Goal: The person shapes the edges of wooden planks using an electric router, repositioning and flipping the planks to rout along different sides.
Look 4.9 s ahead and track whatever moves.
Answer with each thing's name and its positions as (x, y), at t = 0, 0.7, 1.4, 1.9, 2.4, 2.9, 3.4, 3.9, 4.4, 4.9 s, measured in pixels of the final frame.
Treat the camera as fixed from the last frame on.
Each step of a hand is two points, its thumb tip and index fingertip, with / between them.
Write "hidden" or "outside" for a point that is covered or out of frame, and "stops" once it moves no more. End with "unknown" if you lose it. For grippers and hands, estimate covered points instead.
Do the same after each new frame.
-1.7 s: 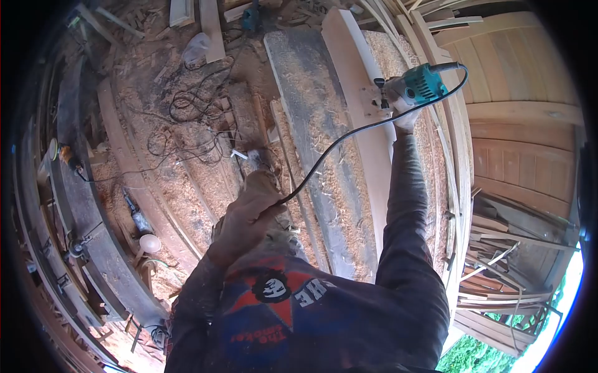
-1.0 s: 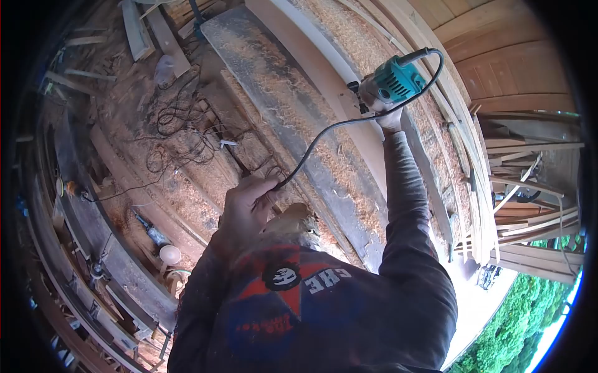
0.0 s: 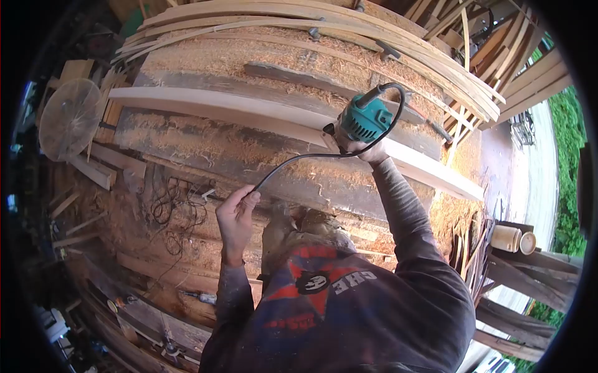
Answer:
teal corded electric router: (362, 121) (437, 162) (469, 179) (381, 128) (280, 97) (401, 135) (453, 174) (483, 187) (504, 199) (507, 203)
long pale grooved wooden plank: (304, 127) (304, 127) (304, 127) (304, 127) (304, 127) (304, 127) (359, 142) (368, 153) (380, 167) (381, 169)
left hand: (257, 194)/(254, 186) (338, 188)/(338, 176) (383, 206)/(381, 196) (319, 206)/(312, 204) (264, 199)/(264, 188) (309, 150)/(306, 128) (312, 135)/(317, 114) (310, 136)/(314, 112) (305, 133)/(315, 111) (300, 133)/(314, 112)
right hand: (339, 144)/(343, 127) (414, 158)/(418, 151) (450, 171)/(456, 166) (349, 139)/(365, 122) (270, 114)/(300, 84) (376, 136)/(400, 129) (438, 159)/(446, 160) (472, 171)/(476, 173) (495, 186)/(498, 189) (500, 192)/(501, 192)

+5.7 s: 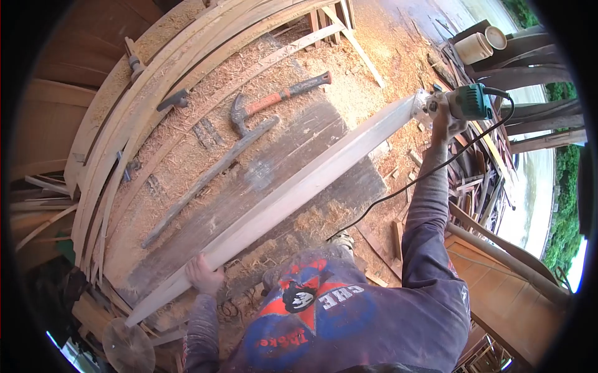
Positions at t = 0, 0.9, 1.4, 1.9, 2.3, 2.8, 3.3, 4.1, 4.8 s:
teal corded electric router: (462, 104) (447, 73) (468, 102) (519, 241) (506, 297) (487, 305) (487, 280) (474, 315) (449, 360)
long pale grooved wooden plank: (278, 202) (294, 194) (279, 202) (279, 236) (260, 270) (246, 270) (266, 249) (270, 285) (276, 267)
left hand: (214, 263)/(200, 252) (217, 263)/(202, 252) (217, 263)/(202, 253) (234, 280)/(229, 265) (246, 286)/(234, 271) (214, 284)/(199, 270) (209, 287)/(197, 281) (222, 314)/(208, 310) (225, 284)/(216, 270)
right hand: (444, 96)/(446, 93) (426, 73)/(434, 69) (449, 97)/(458, 94) (515, 217)/(519, 223) (504, 269)/(503, 279) (487, 281)/(491, 285) (484, 260)/(491, 265) (469, 301)/(482, 296) (449, 349)/(466, 348)

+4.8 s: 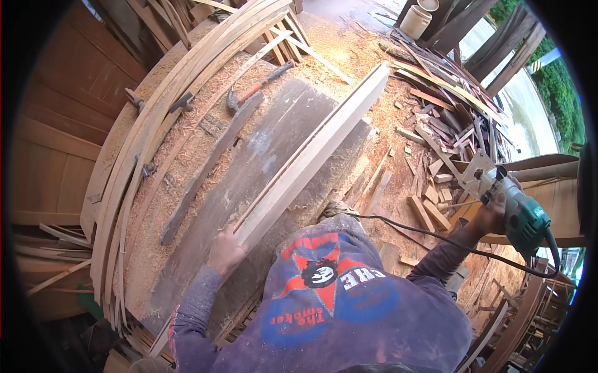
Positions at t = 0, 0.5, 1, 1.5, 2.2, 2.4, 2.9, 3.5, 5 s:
teal corded electric router: (516, 210) (502, 174) (390, 172) (334, 180) (378, 117) (391, 94) (411, 69) (417, 62) (414, 60)
long pale grooved wooden plank: (285, 186) (268, 185) (279, 210) (282, 205) (308, 188) (315, 185) (321, 179) stops
left hand: (244, 243)/(233, 229) (235, 249)/(222, 237) (250, 254)/(238, 241) (248, 253)/(237, 235) stops
right hand: (503, 192)/(520, 186) (485, 159)/(501, 150) (362, 169)/(376, 154) (303, 175)/(311, 167) (353, 116)/(374, 106) (369, 95)/(379, 89) (394, 68)/(402, 66) (401, 60)/(405, 59) (396, 61)/(400, 60)

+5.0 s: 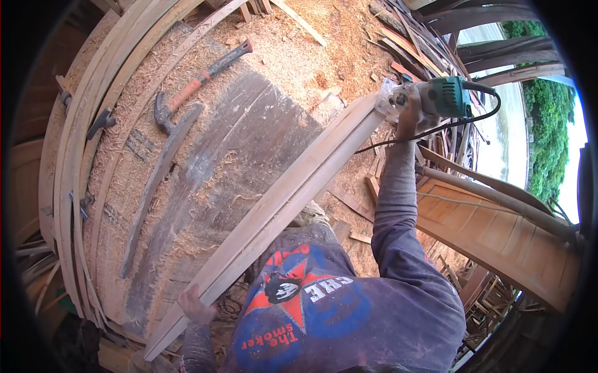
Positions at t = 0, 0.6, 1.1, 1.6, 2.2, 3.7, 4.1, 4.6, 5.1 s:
teal corded electric router: (435, 98) (444, 113) (437, 127) (412, 162) (458, 100) (428, 87) (429, 86) (425, 89) (399, 129)
long pale grooved wooden plank: (277, 211) (264, 218) (265, 214) (266, 203) (269, 212) (266, 219) (267, 218) (262, 223) (254, 228)
right hand: (411, 88)/(416, 87) (423, 103)/(433, 98) (416, 118)/(427, 115) (386, 151)/(400, 146) (433, 86)/(444, 83) (396, 80)/(402, 73) (397, 81)/(404, 72) (398, 86)/(407, 75) (368, 131)/(382, 123)

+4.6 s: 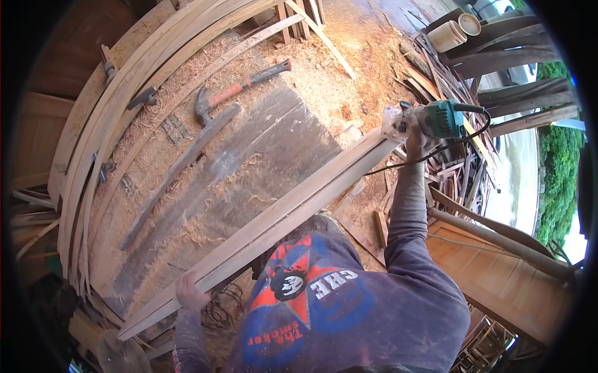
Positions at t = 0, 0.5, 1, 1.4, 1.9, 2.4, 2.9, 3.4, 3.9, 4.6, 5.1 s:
teal corded electric router: (434, 120) (405, 147) (355, 184) (308, 216) (260, 253) (244, 251) (215, 261) (180, 288) (150, 311) (131, 333) (126, 343)
long pale grooved wooden plank: (271, 227) (262, 221) (261, 215) (256, 213) (238, 221) (188, 226) stops
left hand: (206, 286)/(195, 273) (206, 286)/(195, 274) (205, 285)/(195, 275) (204, 285)/(194, 275) (201, 288)/(184, 271) (263, 288)/(243, 283) (288, 268)/(272, 253) (265, 285)/(266, 277) (217, 320)/(219, 313) (195, 344)/(191, 341) (194, 363)/(188, 358)
right hand: (410, 116)/(419, 107) (379, 146)/(391, 141) (324, 190)/(333, 176) (281, 222)/(282, 212) (240, 255)/(236, 251) (230, 259)/(217, 253) (218, 279)/(209, 274) (190, 297)/(188, 299) (164, 315)/(160, 320) (142, 336)/(135, 333) (136, 345)/(132, 343)

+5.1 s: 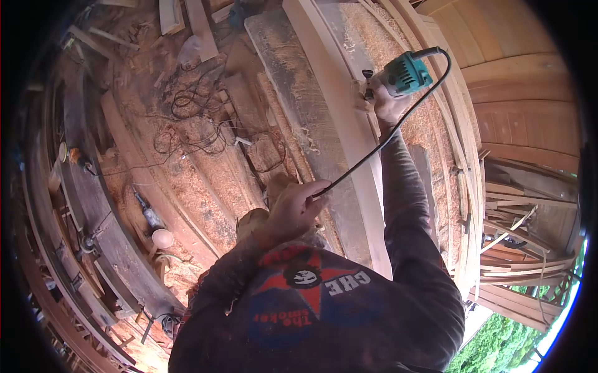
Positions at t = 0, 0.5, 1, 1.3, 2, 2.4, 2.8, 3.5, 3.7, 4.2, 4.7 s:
teal corded electric router: (400, 76) (410, 96) (430, 260) (427, 310) (429, 242) (420, 143) (421, 169) (419, 325) (418, 339) (420, 325) (427, 282)
left hand: (327, 203)/(327, 186) (324, 177)/(325, 174) (381, 255)/(378, 248) (395, 294)/(402, 278) (388, 252)/(394, 224) (376, 166)/(375, 138) (379, 182)/(379, 153) (396, 315)/(410, 299) (398, 328)/(413, 314) (394, 315)/(411, 300) (389, 275)/(408, 253)
right hand: (375, 80)/(381, 74) (381, 100)/(389, 94) (406, 254)/(423, 240) (408, 305)/(427, 293) (409, 239)/(418, 222) (393, 149)/(397, 143) (401, 176)/(406, 167) (407, 318)/(423, 309) (411, 329)/(421, 323) (408, 314)/(425, 311) (407, 272)/(427, 263)

